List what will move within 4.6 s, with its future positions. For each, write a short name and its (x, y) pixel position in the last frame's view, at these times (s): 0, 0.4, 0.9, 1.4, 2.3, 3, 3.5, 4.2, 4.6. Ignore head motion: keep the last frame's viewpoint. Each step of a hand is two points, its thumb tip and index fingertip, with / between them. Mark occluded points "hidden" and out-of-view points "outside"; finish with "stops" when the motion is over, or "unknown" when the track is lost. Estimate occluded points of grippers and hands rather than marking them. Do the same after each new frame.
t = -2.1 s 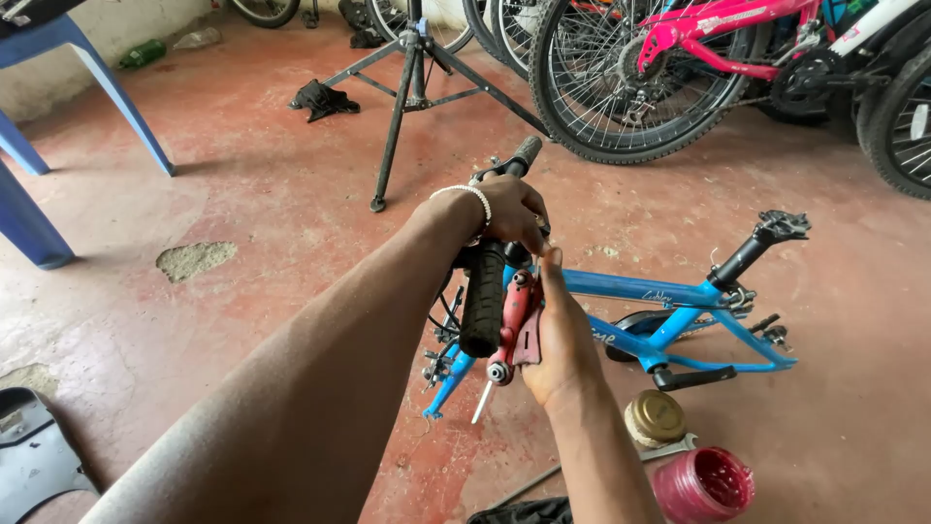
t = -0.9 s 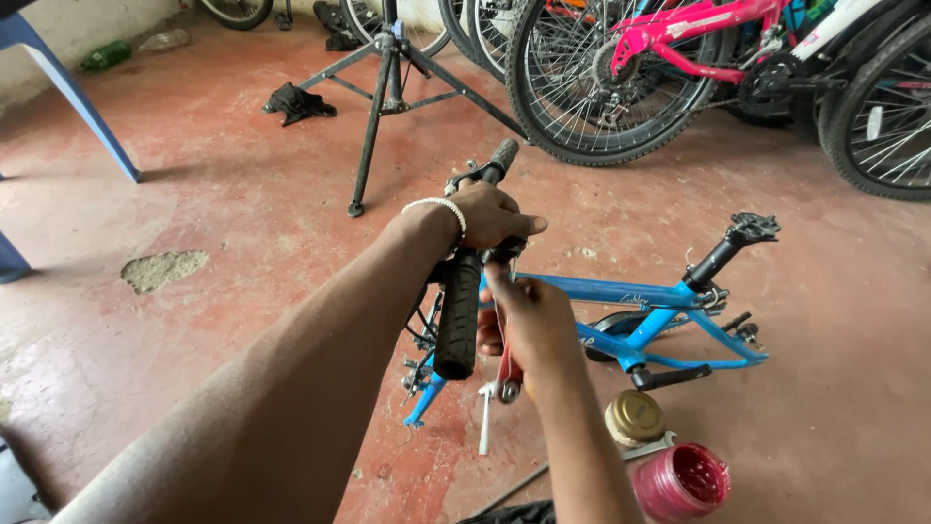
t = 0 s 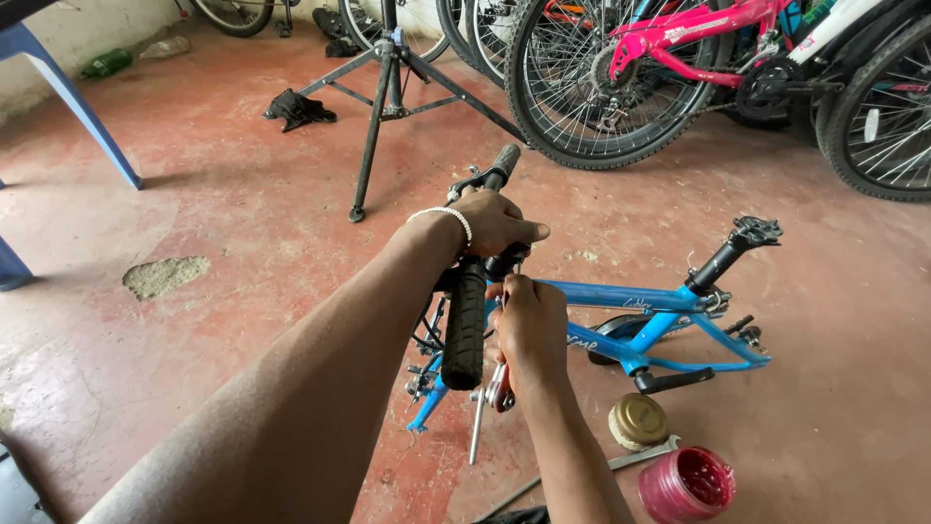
red folding hex key multi-tool: (503, 378) (518, 370) (506, 353) (495, 356) (506, 388) (512, 381) hidden hidden (516, 351)
left hand: (540, 232)/(530, 247) (538, 231)/(528, 243) (534, 228)/(525, 242) (531, 223)/(519, 239) (522, 214)/(511, 242) (520, 216)/(512, 245) (523, 221)/(511, 247) (526, 214)/(518, 236) (524, 213)/(513, 243)
right hand: (515, 281)/(483, 291) (507, 274)/(493, 288) (541, 255)/(511, 277) (516, 265)/(490, 280) (521, 274)/(495, 299) (527, 281)/(496, 289) (522, 281)/(504, 303) (513, 257)/(519, 287) (518, 263)/(508, 271)

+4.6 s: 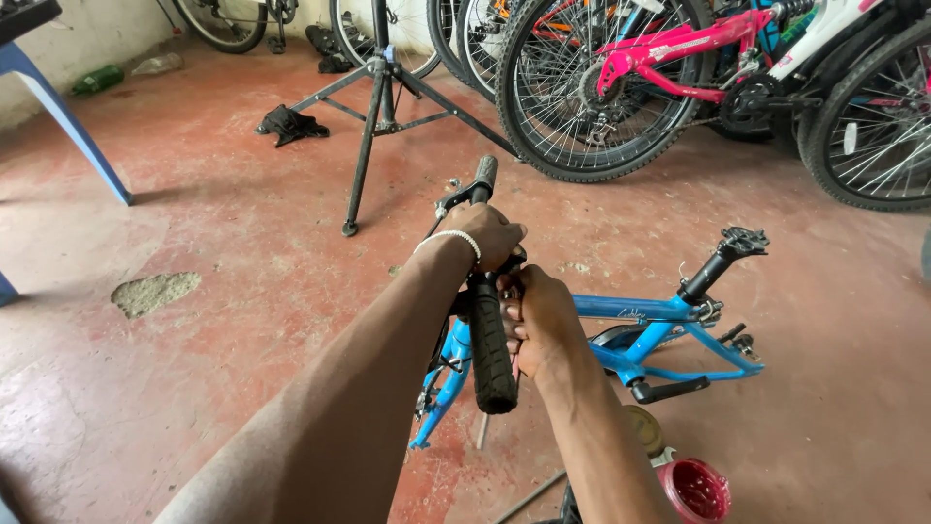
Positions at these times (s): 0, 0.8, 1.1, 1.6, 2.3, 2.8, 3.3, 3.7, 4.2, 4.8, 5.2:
blue bicycle frame with handlebar: (589, 307) (588, 314) (595, 314) (578, 314) (607, 327) (628, 353) (587, 372) (612, 379) (603, 366) (609, 371) (619, 370)
red folding hex key multi-tool: (514, 361) (547, 486) (636, 487) (694, 385) (745, 458) (484, 450) (436, 426) (555, 418) (560, 380) (540, 375) (559, 373)
left hand: (519, 226)/(508, 255) (502, 242)/(508, 222) (494, 230)/(491, 215) (499, 259)/(464, 279) (561, 271)/(500, 282) (561, 302)/(559, 286) (535, 303)/(521, 300) (564, 292)/(512, 298) (564, 280)/(513, 295) (571, 285)/(518, 299) (574, 282)/(518, 298)
right hand: (515, 275)/(505, 283) (510, 363)/(506, 384) (614, 390)/(603, 378) (702, 302)/(695, 306) (749, 388)/(712, 422) (422, 451)/(466, 404) (408, 431)/(424, 429) (535, 349)/(511, 346) (520, 316)/(518, 328) (523, 317)/(523, 333) (520, 317)/(525, 332)

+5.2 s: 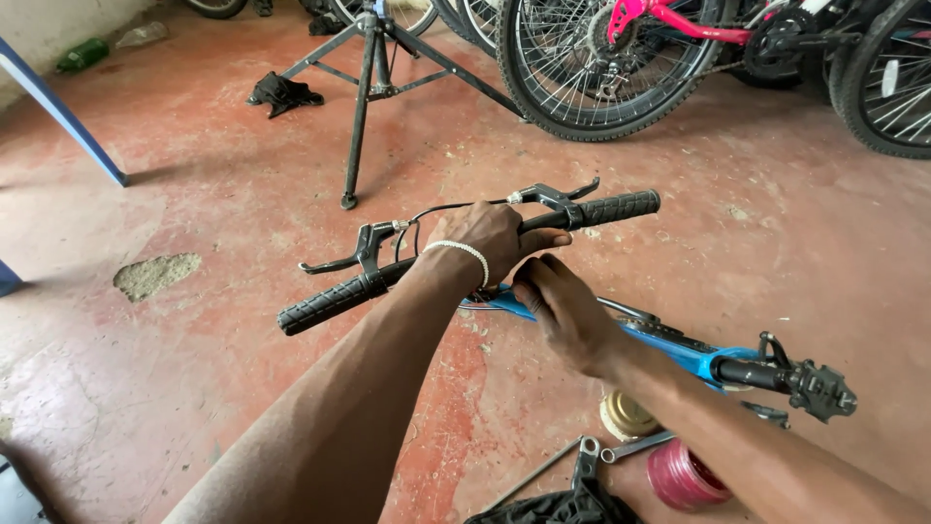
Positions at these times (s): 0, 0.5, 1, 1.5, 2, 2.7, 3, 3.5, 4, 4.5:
blue bicycle frame with handlebar: (620, 329) (571, 326) (585, 331) (582, 328) (574, 321) (611, 323) (603, 324) (604, 328) (601, 334) (597, 323)
red folding hex key multi-tool: (556, 335) (582, 332) (627, 323) (592, 320) (574, 327) (552, 333) (543, 335) (531, 326) (580, 329) (552, 340)
left hand: (571, 238)/(514, 259) (524, 259)/(557, 243) (564, 249)/(519, 264) (574, 242)/(521, 268) (572, 233)/(518, 261) (573, 240)/(518, 263) (574, 235)/(518, 262) (576, 239)/(523, 262) (572, 235)/(525, 261) (569, 233)/(521, 259)
right hand: (513, 277)/(520, 293) (504, 283)/(534, 300) (506, 303)/(538, 336) (543, 293)/(541, 308) (521, 302)/(526, 317) (516, 278)/(526, 287) (519, 282)/(523, 291) (510, 276)/(511, 283) (513, 274)/(528, 287) (500, 276)/(506, 284)

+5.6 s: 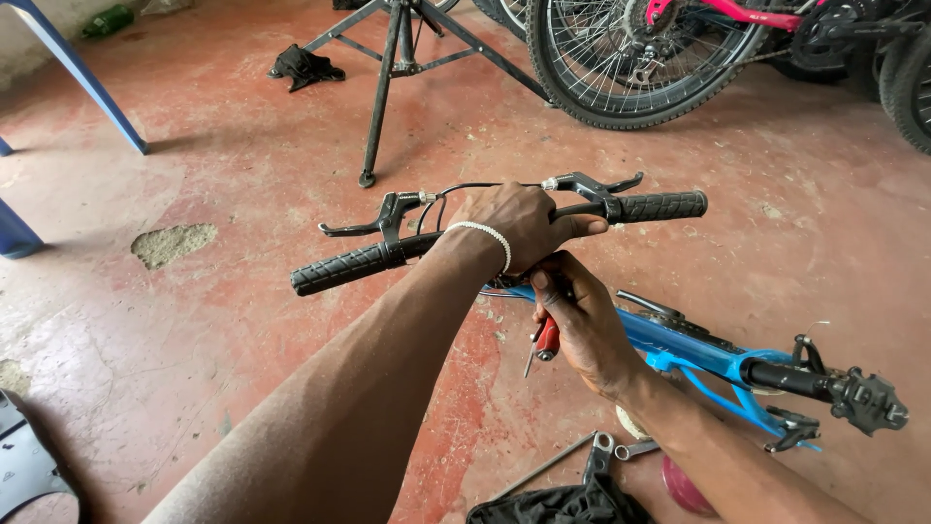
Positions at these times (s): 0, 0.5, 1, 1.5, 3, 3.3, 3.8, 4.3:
blue bicycle frame with handlebar: (626, 325) (617, 325) (632, 324) (594, 319) (618, 326) (618, 319) (626, 322) (615, 325)
red folding hex key multi-tool: (548, 332) (563, 341) (578, 350) (603, 332) (543, 325) (537, 325) (565, 345) (611, 314)
right hand: (536, 273)/(527, 283) (527, 267)/(521, 279) (525, 270)/(529, 279) (529, 259)/(540, 284) (542, 262)/(533, 278) (539, 264)/(530, 274) (536, 255)/(529, 269) (542, 265)/(550, 287)

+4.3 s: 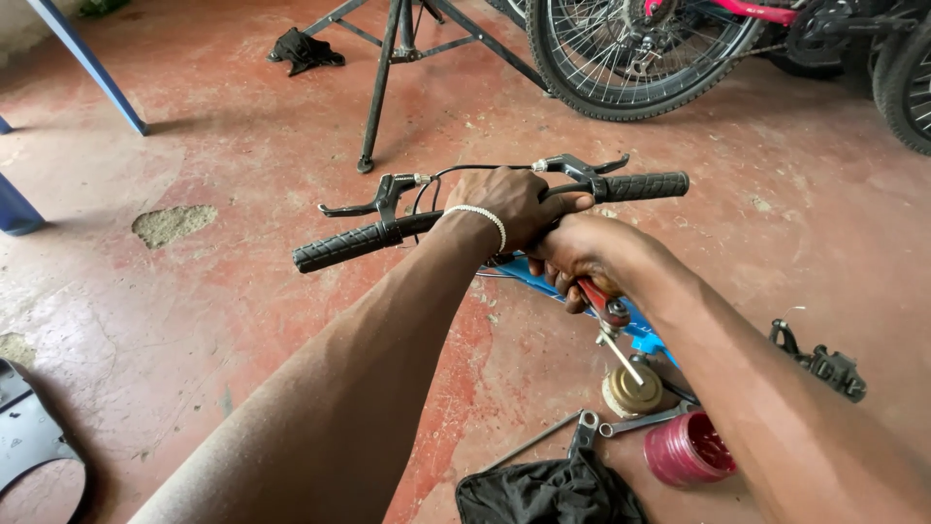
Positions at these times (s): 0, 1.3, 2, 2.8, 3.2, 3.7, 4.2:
blue bicycle frame with handlebar: (596, 306) (604, 305) (608, 304) (600, 303) (595, 303) (613, 304) (575, 298)
red folding hex key multi-tool: (594, 295) (532, 313) (540, 321) (534, 337) (586, 329) (591, 361) (614, 283)
left hand: (586, 202)/(538, 225) (586, 206)/(535, 228) (582, 204)/(539, 226) (590, 207)/(538, 231) (578, 199)/(532, 222) (584, 201)/(530, 223) (567, 200)/(522, 217)
right hand: (527, 248)/(535, 270) (519, 250)/(508, 252) (515, 243)/(533, 237) (533, 237)/(538, 264) (520, 236)/(537, 270) (551, 245)/(546, 255) (538, 245)/(547, 271)

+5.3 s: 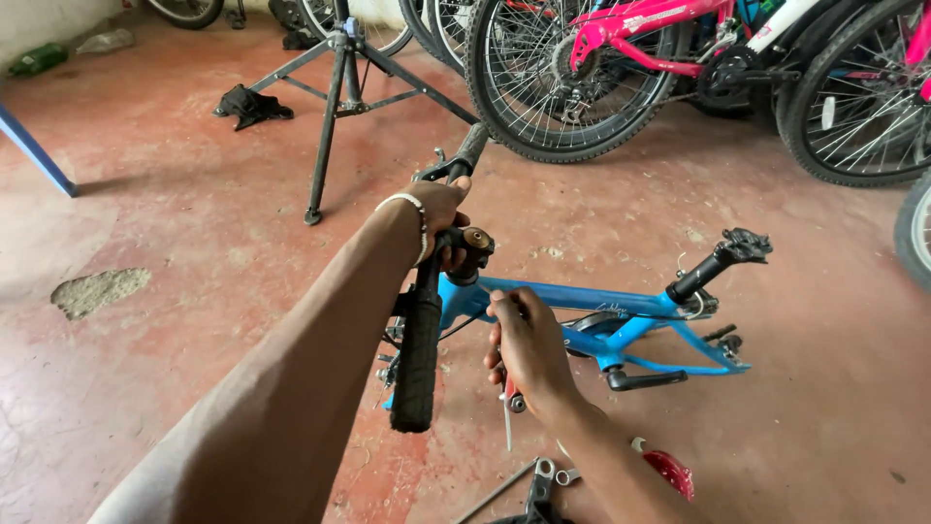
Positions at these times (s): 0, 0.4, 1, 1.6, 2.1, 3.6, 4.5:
blue bicycle frame with handlebar: (567, 297) (575, 300) (587, 295) (584, 295) (578, 298) (567, 306) (573, 304)
red folding hex key multi-tool: (512, 383) (510, 299) (557, 286) (495, 330) (457, 356) (516, 460) (516, 460)
large black cloth: (527, 518) hidden hidden hidden hidden hidden (448, 432)
left hand: (462, 176)/(461, 222) (452, 235)/(433, 216) (470, 176)/(468, 211) (474, 191)/(470, 216) (477, 189)/(470, 222) (467, 201)/(448, 182) (449, 215)/(449, 178)
right hand: (496, 297)/(490, 314) (509, 281)/(502, 296) (488, 256)/(498, 273) (469, 283)/(506, 277) (509, 269)/(499, 273) (499, 493)/(509, 488) (487, 307)/(488, 270)

